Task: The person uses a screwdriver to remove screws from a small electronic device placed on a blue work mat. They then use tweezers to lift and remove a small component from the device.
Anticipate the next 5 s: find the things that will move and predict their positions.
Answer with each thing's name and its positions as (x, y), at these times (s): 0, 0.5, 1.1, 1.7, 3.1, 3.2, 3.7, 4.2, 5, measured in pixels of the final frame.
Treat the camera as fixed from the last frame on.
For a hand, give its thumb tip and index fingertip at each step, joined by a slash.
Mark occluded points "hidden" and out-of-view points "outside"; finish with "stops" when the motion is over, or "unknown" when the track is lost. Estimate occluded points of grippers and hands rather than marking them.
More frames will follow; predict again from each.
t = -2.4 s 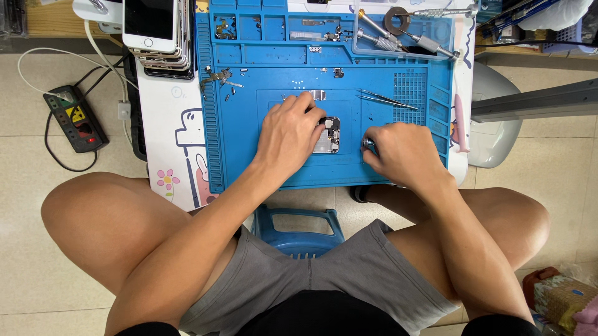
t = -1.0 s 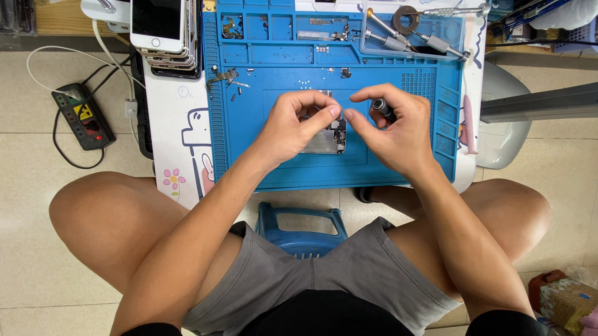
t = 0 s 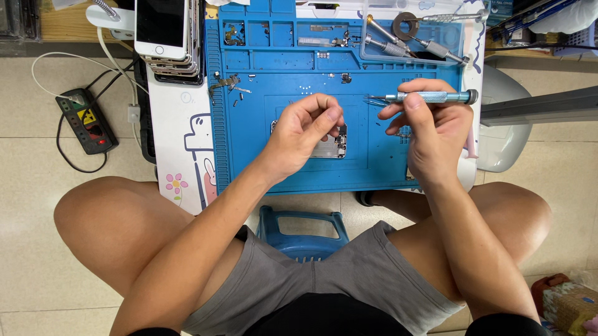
light blue metal precision screwdriver: (425, 97) (418, 112) (413, 129) (411, 126) (411, 122) (410, 122) (402, 105) (359, 114) (351, 117)
left hand: (338, 110)/(342, 117) (347, 127)/(351, 135) (347, 132)/(351, 144) (346, 130)/(351, 140) (344, 124)/(355, 133) (343, 123)/(355, 133) (331, 150)/(331, 131) (324, 155)/(324, 135) (322, 156)/(323, 135)
right hand: (411, 96)/(401, 92) (405, 113)/(397, 111) (390, 128)/(389, 125) (385, 125)/(385, 124) (389, 121)/(387, 118) (389, 121)/(387, 118) (378, 103)/(378, 102) (342, 115)/(343, 113) (337, 120)/(337, 116)

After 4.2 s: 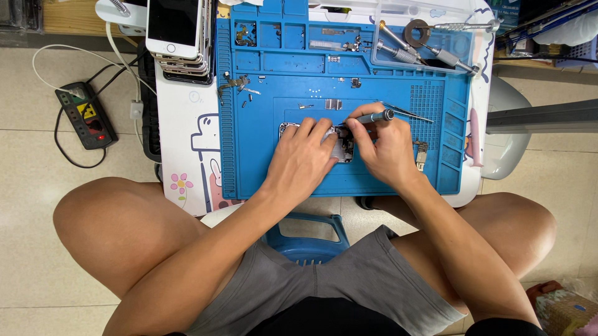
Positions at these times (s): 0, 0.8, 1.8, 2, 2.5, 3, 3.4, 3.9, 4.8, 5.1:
light blue metal precision screwdriver: (369, 119) (361, 121) (358, 123) (358, 124) (355, 124) (352, 123) (358, 117) (357, 112) (345, 117) (345, 119)
right hand: (353, 119)/(353, 117) (347, 124)/(347, 120) (344, 125)/(345, 120) (344, 126)/(344, 121) (345, 126)/(343, 122) (340, 124)/(340, 123) (341, 121)/(357, 93) (352, 106)/(356, 104) (348, 108)/(340, 106) (354, 108)/(343, 107)

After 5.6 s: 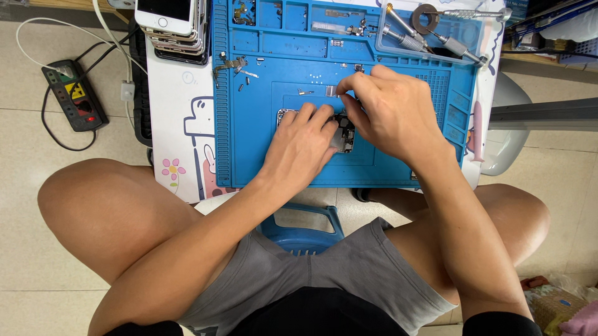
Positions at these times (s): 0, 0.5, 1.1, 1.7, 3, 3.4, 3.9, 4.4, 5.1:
left hand: (335, 150)/(329, 129) (330, 149)/(331, 129) (328, 154)/(330, 124) (323, 154)/(329, 133) (325, 150)/(332, 125) (321, 150)/(324, 128) stops
right hand: (345, 92)/(345, 91) (346, 93)/(348, 91) (356, 98)/(346, 93) (348, 99)/(348, 97) (352, 94)/(351, 90) (344, 113)/(345, 111) (349, 112)/(346, 102) (348, 115)/(348, 106) (353, 114)/(350, 106)

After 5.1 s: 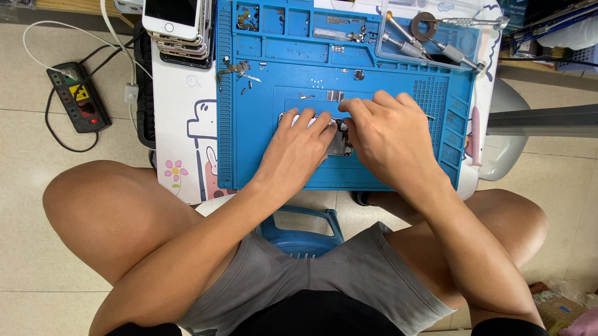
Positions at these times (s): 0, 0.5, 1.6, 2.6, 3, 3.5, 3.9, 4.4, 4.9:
light blue metal precision screwdriver: hidden hidden hidden (368, 121) (403, 121) (468, 137) (444, 156) (389, 173) (379, 171)
left hand: (321, 155)/(330, 131) (320, 155)/(330, 131) (321, 155)/(329, 131) (321, 154)/(330, 130) (321, 154)/(331, 130) (324, 153)/(335, 128) (324, 156)/(344, 128) (337, 155)/(353, 129) (335, 155)/(351, 131)
right hand: (353, 118)/(350, 110) (349, 116)/(347, 107) (347, 111)/(347, 104) (366, 115)/(365, 99) (403, 111)/(403, 101) (441, 125)/(454, 133) (428, 147)/(419, 154) (384, 173)/(382, 167) (381, 177)/(381, 168)

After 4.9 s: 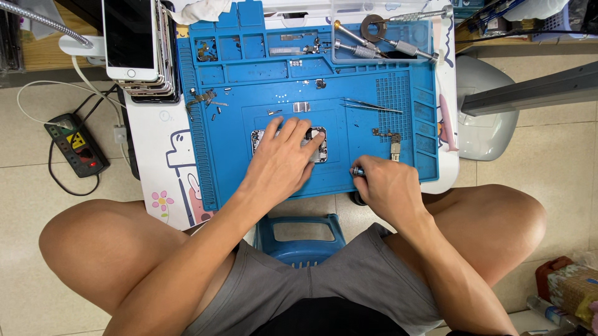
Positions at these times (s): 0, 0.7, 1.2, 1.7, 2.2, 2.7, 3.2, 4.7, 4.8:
light blue metal precision screwdriver: (358, 172) (350, 170) (378, 146) (423, 138) (389, 138) (390, 170) (386, 167) (357, 119) (356, 119)
left hand: (309, 164)/(320, 139) (333, 153)/(339, 150) (339, 150)/(347, 146) (331, 143)/(337, 143) (320, 137)/(330, 143) (330, 155)/(339, 156) (332, 158)/(341, 156) (320, 163)/(319, 139) (320, 163)/(319, 139)
right hand: (360, 178)/(359, 169) (337, 158)/(337, 156) (341, 148)/(354, 141) (417, 114)/(389, 104) (369, 140)/(368, 132) (359, 166)/(367, 161) (353, 162)/(361, 158) (339, 116)/(341, 121) (338, 117)/(340, 120)

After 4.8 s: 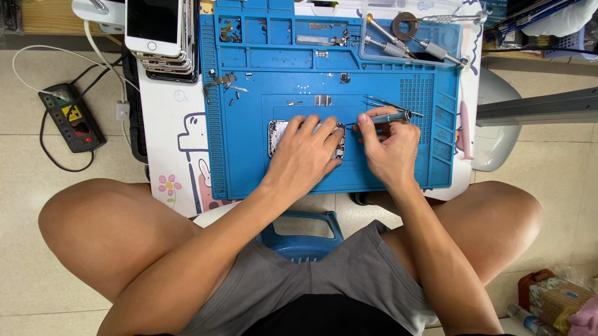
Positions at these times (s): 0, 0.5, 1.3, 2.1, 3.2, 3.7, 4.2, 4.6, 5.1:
light blue metal precision screwdriver: (381, 119) (380, 120) (380, 120) (379, 121) (378, 122) (377, 124) (376, 130) stops
right hand: (363, 114)/(363, 118) (363, 115)/(362, 119) (361, 115)/(361, 119) (360, 116)/(361, 122) (360, 118)/(362, 123) (358, 121)/(360, 123) stops

